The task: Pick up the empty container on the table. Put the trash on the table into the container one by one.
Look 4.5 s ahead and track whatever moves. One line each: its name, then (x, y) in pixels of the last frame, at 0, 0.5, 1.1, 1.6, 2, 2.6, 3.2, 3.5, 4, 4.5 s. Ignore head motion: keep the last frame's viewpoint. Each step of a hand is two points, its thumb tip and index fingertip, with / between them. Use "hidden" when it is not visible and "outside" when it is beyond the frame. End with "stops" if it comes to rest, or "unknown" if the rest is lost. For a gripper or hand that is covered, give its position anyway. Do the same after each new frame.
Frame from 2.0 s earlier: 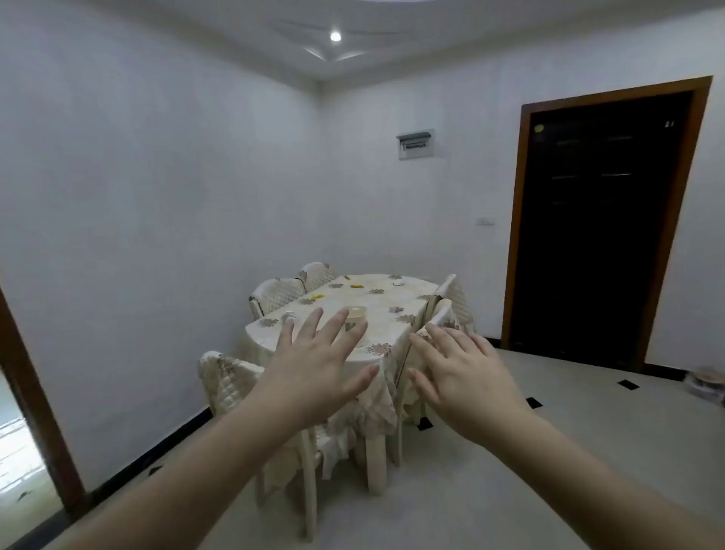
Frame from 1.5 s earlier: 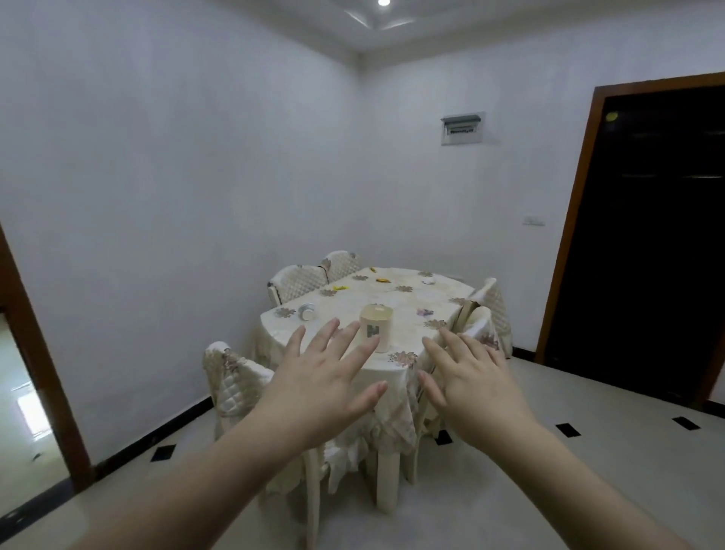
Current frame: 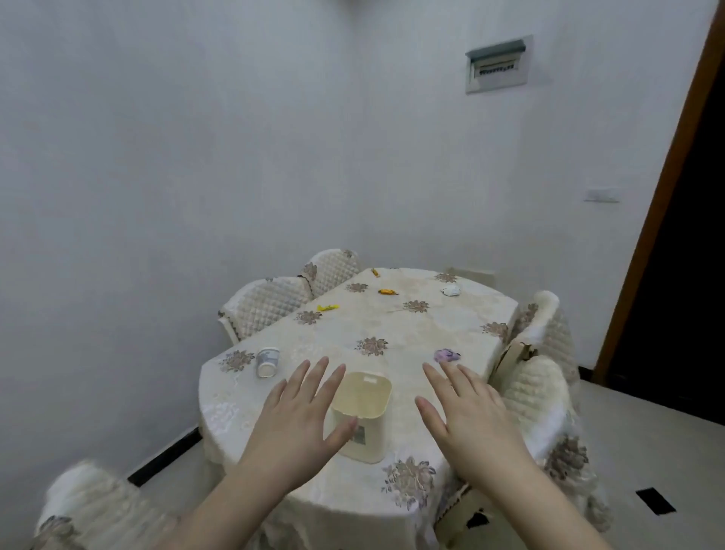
cream plastic container: (364, 415) (364, 415) (364, 415) (364, 405) (365, 406) (367, 416) (347, 401) (345, 393) (346, 398) (347, 401)
left hand: (352, 415)/(342, 357) (344, 366)/(336, 335) (352, 381)/(337, 366) (341, 387)/(342, 393) (340, 378)/(335, 379) (349, 391)/(349, 386) (323, 386)/(324, 380) stops
right hand: (419, 396)/(425, 358) (375, 356)/(380, 334) (382, 385)/(394, 372) (385, 397)/(384, 381) (390, 395)/(383, 383) (376, 379)/(363, 374) (397, 368)/(395, 362) (388, 370)/(387, 362) (375, 373)/(378, 369) (375, 365)/(380, 365)

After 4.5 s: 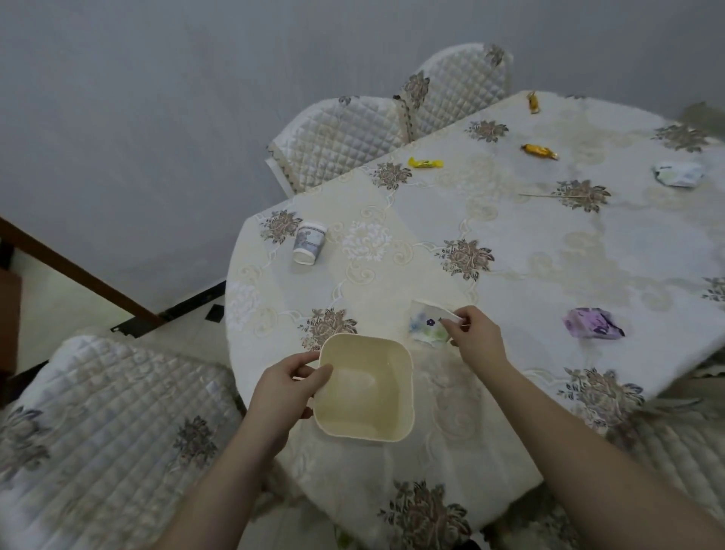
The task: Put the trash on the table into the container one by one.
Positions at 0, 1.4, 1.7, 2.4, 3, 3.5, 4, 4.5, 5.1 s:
cream plastic container: (364, 387) (389, 415) (447, 454) outside outside outside outside outside outside
flattened floral paper cup: (432, 323) (340, 448) (407, 492) outside outside outside outside outside outside
left hand: (326, 364)/(323, 351) (333, 386)/(341, 371) (399, 417)/(409, 402) outside outside outside outside outside outside
right hand: (444, 321)/(452, 324) (427, 454)/(458, 409) (527, 547)/(575, 503) outside unknown

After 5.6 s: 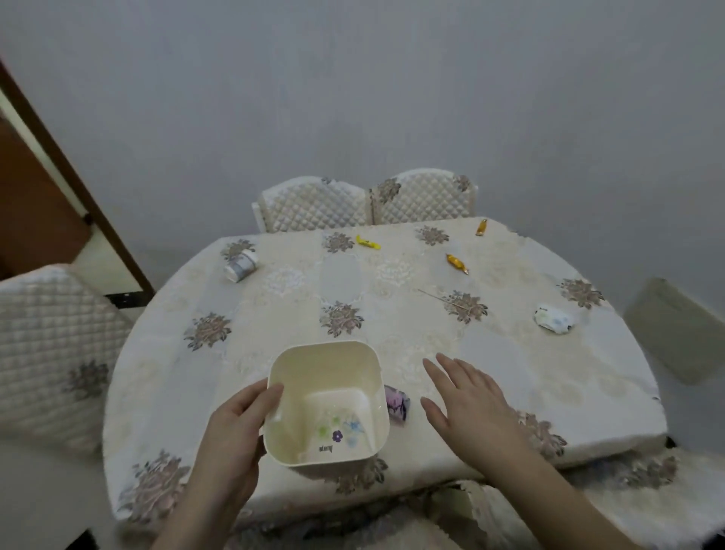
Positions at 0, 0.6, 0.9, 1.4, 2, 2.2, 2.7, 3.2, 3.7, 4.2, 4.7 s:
cream plastic container: (326, 406) (341, 399) (338, 403) (338, 410) (373, 403) (378, 407) (378, 423) (407, 482) outside outside outside
flattened floral paper cup: (338, 431) (351, 417) (346, 422) (344, 431) (377, 426) (370, 438) (365, 456) (387, 517) outside outside outside
crumpled purple wrapper: (397, 403) (397, 403) (379, 407) (395, 385) (407, 366) (402, 417) (391, 444) (421, 516) outside outside outside
left hand: (279, 389)/(291, 386) (293, 392)/(301, 384) (291, 400)/(297, 392) (295, 408)/(297, 398) (338, 392)/(337, 382) (343, 394)/(343, 383) (332, 404)/(342, 396) (361, 438)/(372, 431) (600, 508)/(615, 509) outside outside
right hand: (422, 394)/(425, 355) (383, 403)/(374, 373) (381, 411)/(376, 390) (394, 384)/(391, 384) (393, 375)/(389, 360) (398, 400)/(387, 374) (461, 409)/(463, 382) (523, 499)/(538, 453) outside outside outside

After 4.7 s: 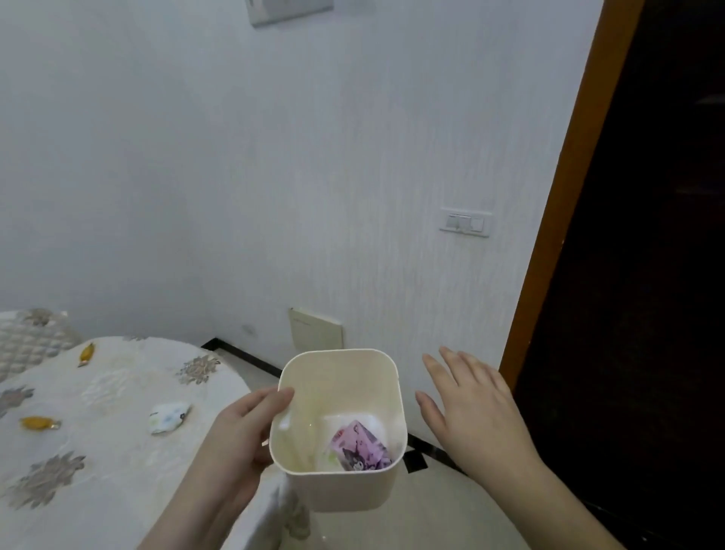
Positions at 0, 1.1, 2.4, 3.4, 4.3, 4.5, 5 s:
cream plastic container: (339, 424) (367, 287) (231, 270) (176, 376) (180, 405) (180, 410) (170, 400)
flattened floral paper cup: (330, 458) (363, 300) (237, 280) (197, 376) (202, 399) (203, 403) (192, 400)
crumpled purple wrapper: (360, 447) (378, 297) (246, 272) (190, 367) (189, 396) (190, 400) (181, 396)
flattened floral paper cup: (169, 417) (169, 417) (169, 417) (169, 417) (169, 425) (169, 424) (129, 362)
left hand: (292, 395)/(305, 397) (340, 272)/(343, 274) (204, 266)/(209, 268) (163, 391)/(161, 394) (179, 425)/(170, 423) (179, 425)/(171, 435) (167, 415)/(154, 428)
right hand: (416, 388)/(425, 347) (404, 269)/(401, 255) (250, 252)/(240, 242) (155, 330)/(123, 331) (186, 412)/(148, 428) (183, 411)/(146, 428) (149, 352)/(97, 362)

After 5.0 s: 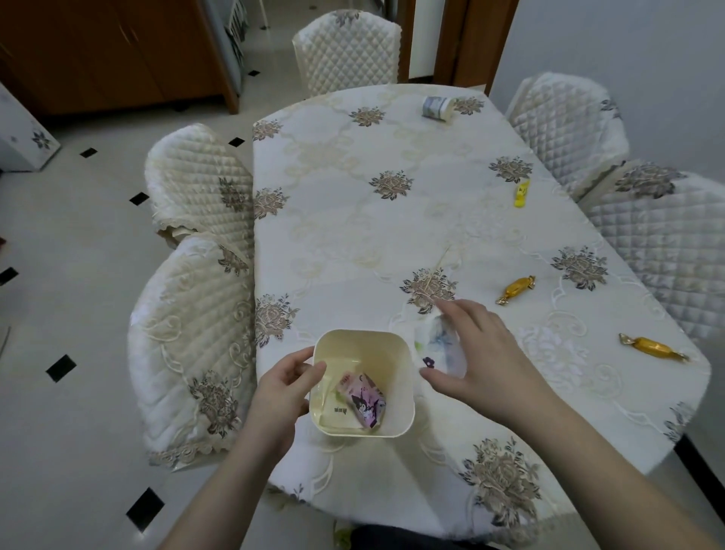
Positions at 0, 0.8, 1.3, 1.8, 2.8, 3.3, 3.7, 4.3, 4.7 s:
cream plastic container: (362, 383) (376, 377) (383, 351) (384, 324) (374, 350) (377, 369) (376, 380) (412, 401) (530, 443)
crumpled purple wrapper: (361, 399) (349, 387) (359, 368) hidden hidden hidden (348, 393) hidden hidden
flattened floral paper cup: (439, 346) (376, 386) (383, 363) (382, 335) (369, 362) (377, 383) (379, 394) (416, 415) (523, 453)
thin wooden skewer: (436, 268) (436, 268) (436, 268) (439, 262) (483, 269) (431, 352) (385, 424) (425, 445) (539, 494)
left hand: (322, 365)/(323, 350) (334, 357)/(336, 342) (340, 336)/(341, 323) (343, 311)/(341, 301) (332, 337)/(330, 323) (336, 351)/(335, 336) (331, 360)/(333, 344) (372, 366)/(380, 353) (491, 389)/(501, 379)
right hand: (422, 372)/(435, 302) (435, 335)/(445, 289) (448, 301)/(453, 288) (417, 281)/(438, 280) (438, 299)/(441, 292) (386, 366)/(384, 342) (424, 364)/(420, 338) (499, 419)/(519, 370) (647, 492)/(674, 444)

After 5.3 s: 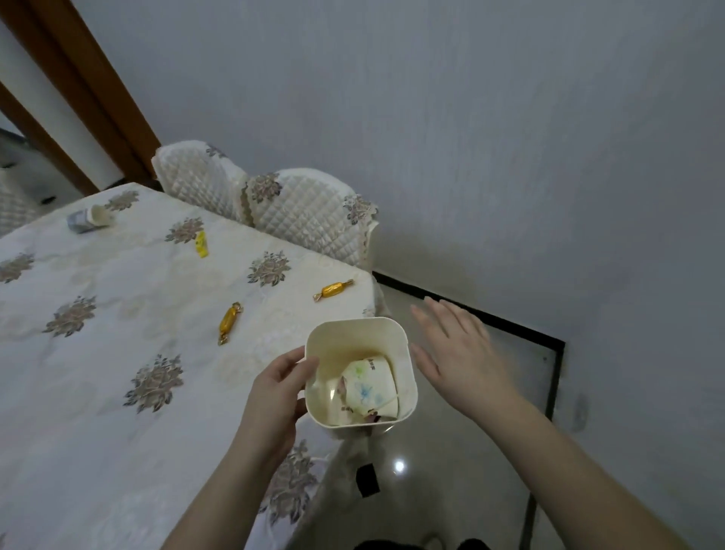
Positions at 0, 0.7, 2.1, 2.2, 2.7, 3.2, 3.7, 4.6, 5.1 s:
cream plastic container: (360, 374) (441, 281) (386, 222) (371, 230) (310, 274) (301, 308) (309, 317) (308, 293) (302, 293)
flattened floral paper cup: (369, 387) (449, 291) (399, 224) (384, 230) (324, 268) (310, 301) (316, 310) (317, 292) (311, 291)
thin wooden skewer: (384, 405) (461, 300) hidden hidden (339, 262) hidden hidden hidden (309, 268)
gold-wrapped candy: (333, 290) (333, 290) (333, 290) (333, 290) (333, 290) (333, 290) (325, 295) (297, 256) (308, 291)
left hand: (312, 360)/(319, 351) (407, 264)/(414, 261) (356, 223)/(362, 220) (343, 235)/(348, 231) (281, 291)/(284, 281) (280, 332)/(274, 328) (298, 341)/(290, 343) (295, 313)/(286, 322) (294, 314)/(284, 320)
right hand: (413, 346)/(417, 309) (498, 275)/(505, 252) (426, 185)/(414, 168) (407, 188)/(394, 172) (337, 231)/(316, 219) (331, 280)/(309, 279) (330, 287)/(320, 293) (301, 252)/(284, 254) (269, 247)/(249, 248)

